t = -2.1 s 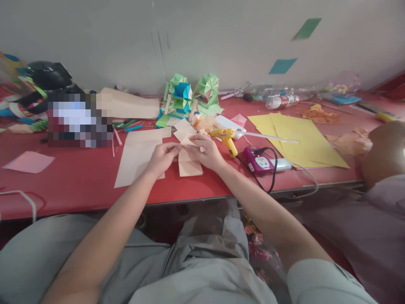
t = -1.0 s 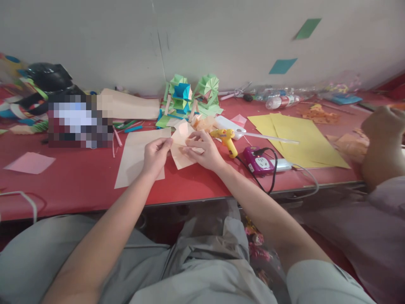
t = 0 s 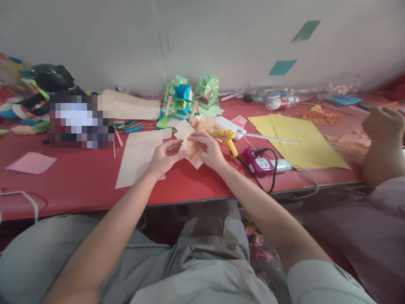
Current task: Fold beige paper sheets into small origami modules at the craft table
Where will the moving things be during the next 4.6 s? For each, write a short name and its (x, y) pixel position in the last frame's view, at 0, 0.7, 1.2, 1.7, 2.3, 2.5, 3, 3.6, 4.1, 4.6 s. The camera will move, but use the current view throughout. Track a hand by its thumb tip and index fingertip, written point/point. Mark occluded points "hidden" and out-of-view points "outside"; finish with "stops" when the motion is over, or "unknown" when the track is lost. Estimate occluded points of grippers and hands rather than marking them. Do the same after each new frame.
beige folded paper sheet: (192, 149) (179, 138) (195, 142) (190, 145) (191, 148) (189, 147) (186, 144) (183, 140) stops
left hand: (189, 153)/(184, 142) (177, 140)/(171, 136) (184, 146)/(187, 145) (188, 150)/(187, 146) (189, 148)/(187, 151) (186, 146)/(184, 149) (181, 144)/(181, 146) (178, 141)/(177, 144) (178, 141)/(174, 147) (178, 141)/(176, 147)
right hand: (196, 142)/(186, 141) (191, 144)/(190, 145) (190, 142)/(196, 149) (190, 143)/(189, 144) (187, 147)/(188, 149) (186, 148)/(184, 149) (186, 150)/(180, 150) (190, 143)/(188, 139) (190, 142)/(193, 132) (190, 140)/(192, 146)

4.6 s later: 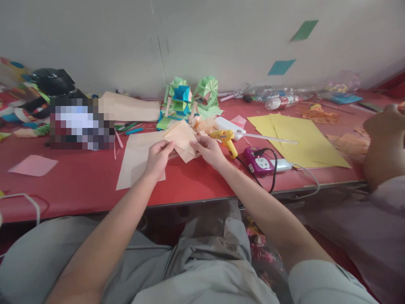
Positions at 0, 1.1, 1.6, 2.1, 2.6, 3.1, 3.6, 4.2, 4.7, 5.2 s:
beige folded paper sheet: (183, 141) (182, 145) (182, 145) (182, 146) (180, 147) (184, 149) (184, 157) (181, 158) (184, 164) (187, 160)
left hand: (178, 142)/(175, 147) (180, 144)/(177, 150) (178, 143)/(175, 149) (179, 144)/(177, 148) (180, 149)/(179, 147) (178, 141)/(179, 141) (181, 145)/(179, 146) (175, 141)/(178, 145) (190, 152)/(186, 141) (191, 151)/(187, 148)
right hand: (189, 141)/(192, 146) (186, 146)/(192, 153) (188, 144)/(193, 152) (188, 144)/(194, 152) (190, 141)/(189, 145) (191, 142)/(193, 135) (188, 145)/(187, 145) (192, 149)/(184, 148) (185, 147)/(188, 148) (188, 144)/(191, 147)

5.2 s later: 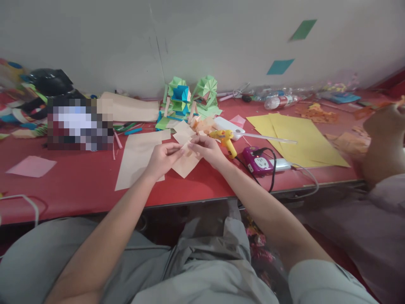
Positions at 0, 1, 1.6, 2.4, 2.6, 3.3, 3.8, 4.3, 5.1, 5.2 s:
left hand: (190, 151)/(186, 148) (184, 148)/(182, 148) (188, 153)/(184, 149) (184, 150)/(180, 148) (184, 150)/(180, 148) (182, 147)/(178, 146) (182, 148)/(179, 145) (182, 147)/(179, 145) (185, 149)/(182, 145) (185, 149)/(181, 146)
right hand: (187, 144)/(190, 147) (183, 156)/(184, 152) (184, 151)/(188, 146) (190, 139)/(194, 148) stops

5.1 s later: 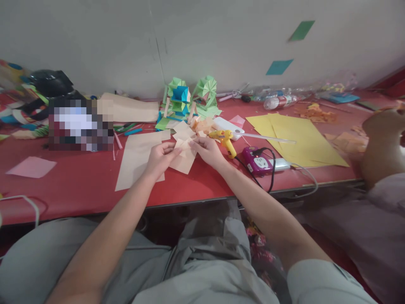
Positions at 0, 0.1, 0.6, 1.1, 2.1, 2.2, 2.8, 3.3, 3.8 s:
left hand: (185, 149)/(182, 145) (185, 149)/(181, 146) (184, 149)/(181, 147) (184, 149)/(181, 146) (184, 148)/(181, 144) (184, 148)/(182, 145) (183, 148)/(180, 146) (188, 152)/(187, 148) (189, 156)/(189, 147)
right hand: (188, 142)/(190, 149) (188, 141)/(190, 148) (189, 141)/(189, 147) (188, 141)/(189, 148) (188, 141)/(190, 149) (187, 142)/(190, 150) (189, 141)/(188, 139) (186, 145)/(189, 148) (188, 144)/(190, 148)

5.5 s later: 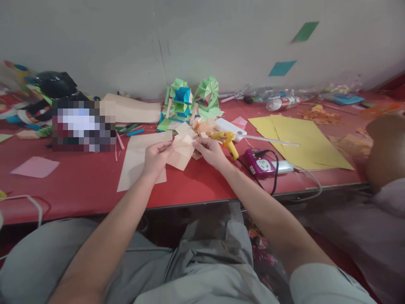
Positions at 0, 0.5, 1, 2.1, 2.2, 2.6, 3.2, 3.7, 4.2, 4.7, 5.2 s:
beige folded paper sheet: (181, 153) (183, 158) (187, 160) (183, 160) (183, 160) (183, 159) (182, 161) (183, 165) (186, 159) (181, 150) (186, 144)
left hand: (178, 146)/(175, 143) (182, 148)/(179, 145) (188, 152)/(185, 149) (187, 150)/(182, 148) (186, 150)/(181, 147) (185, 150)/(181, 147) (187, 151)/(183, 149) (189, 154)/(186, 150) (183, 149)/(182, 140) (171, 148)/(176, 142) (183, 148)/(180, 147)
right hand: (191, 141)/(195, 150) (191, 142)/(192, 150) (192, 142)/(196, 151) (186, 148)/(194, 155) (187, 147)/(193, 154) (190, 144)/(193, 152) (187, 147)/(194, 155) (187, 148)/(192, 153) (188, 145)/(190, 143) (194, 148)/(186, 141) (187, 145)/(189, 149)

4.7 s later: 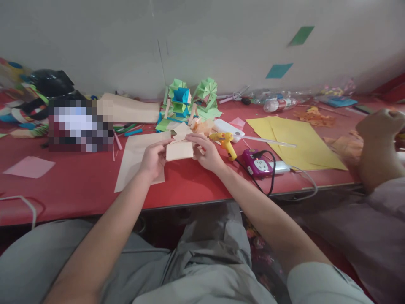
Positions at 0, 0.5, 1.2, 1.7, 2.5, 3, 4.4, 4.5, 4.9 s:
beige folded paper sheet: (180, 150) (185, 144) (182, 146) (182, 147) (184, 144) (182, 147) (185, 145) (188, 147) (194, 146)
left hand: (169, 148)/(175, 142) (181, 148)/(178, 147) (177, 149)/(177, 148) (182, 148)/(181, 146) (180, 150)/(181, 142) (181, 151)/(181, 144) (178, 152)/(179, 139) (181, 154)/(183, 140) (184, 155)/(188, 140)
right hand: (193, 148)/(184, 141) (186, 145)/(188, 149) (190, 145)/(187, 137) (186, 150)/(183, 148) (185, 151)/(178, 151) (185, 150)/(181, 148) (189, 149)/(192, 138) (191, 148)/(192, 137) (195, 147)/(194, 141)

